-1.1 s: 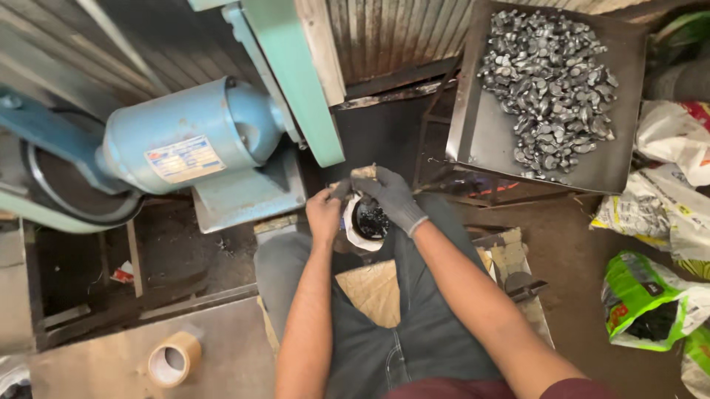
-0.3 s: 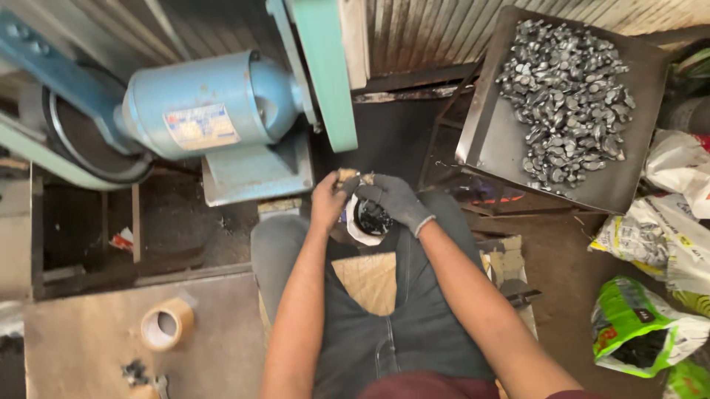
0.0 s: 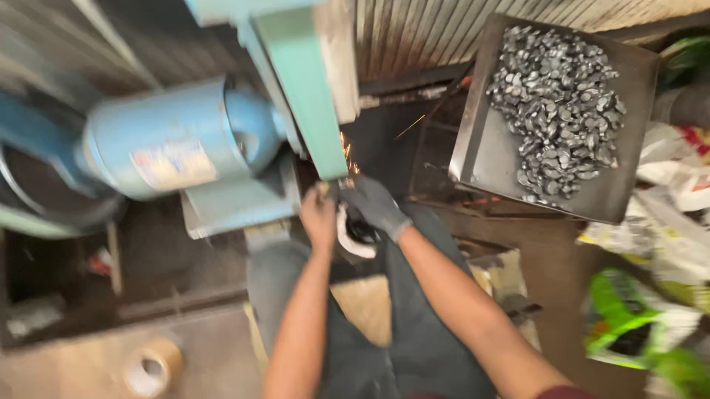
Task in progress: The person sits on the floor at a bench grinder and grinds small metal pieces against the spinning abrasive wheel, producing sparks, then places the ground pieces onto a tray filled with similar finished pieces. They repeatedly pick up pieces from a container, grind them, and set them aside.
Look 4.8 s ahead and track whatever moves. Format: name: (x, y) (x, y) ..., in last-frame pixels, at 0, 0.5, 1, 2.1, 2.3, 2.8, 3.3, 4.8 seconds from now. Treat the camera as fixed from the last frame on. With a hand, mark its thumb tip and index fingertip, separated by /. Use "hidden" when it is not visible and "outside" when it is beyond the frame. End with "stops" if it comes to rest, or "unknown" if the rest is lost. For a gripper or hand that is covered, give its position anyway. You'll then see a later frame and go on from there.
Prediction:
small shiny metal piece: hidden hidden hidden hidden (374, 216) (347, 197) (353, 197) (339, 183)
left hand: (329, 196)/(326, 184) (336, 190)/(339, 187) (332, 197)/(346, 180) (373, 222)/(379, 201) (358, 227)/(361, 198) (340, 199)/(341, 204) (340, 204)/(336, 190) (328, 199)/(327, 187)
right hand: (340, 191)/(344, 187) (354, 189)/(354, 174) (352, 158)/(351, 155) (443, 165)/(446, 153) (371, 237)/(381, 207) (345, 206)/(348, 201) (348, 206)/(354, 197) (343, 188)/(345, 185)

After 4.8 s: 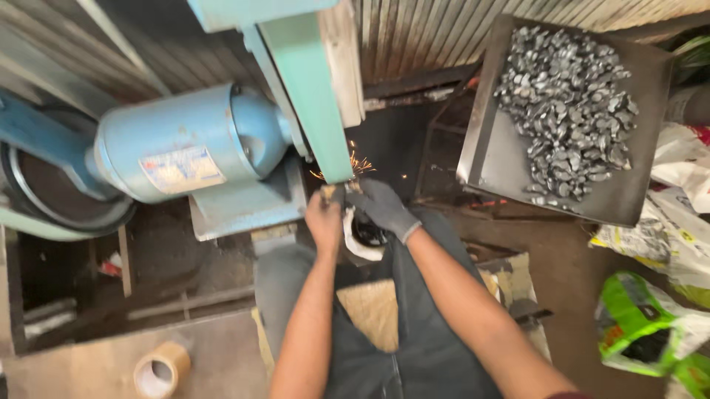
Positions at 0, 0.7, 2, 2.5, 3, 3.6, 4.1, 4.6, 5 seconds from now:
small shiny metal piece: (345, 185) (360, 204) hidden hidden hidden hidden hidden hidden hidden
small shiny metal piece: hidden hidden hidden hidden (380, 217) (351, 188) (361, 202) (358, 181) (358, 207)
left hand: (334, 202)/(332, 190) (346, 199)/(352, 191) (385, 246)/(382, 223) (390, 256)/(390, 236) (372, 230)/(366, 207) (342, 204)/(350, 194) (347, 212)/(349, 204) (340, 199)/(353, 182) (347, 212)/(347, 198)
right hand: (348, 191)/(351, 187) (365, 187)/(363, 180) (498, 154)/(505, 139) (492, 148)/(497, 133) (381, 242)/(391, 219) (353, 198)/(353, 205) (366, 216)/(365, 192) (369, 167)/(364, 169) (364, 221)/(371, 211)

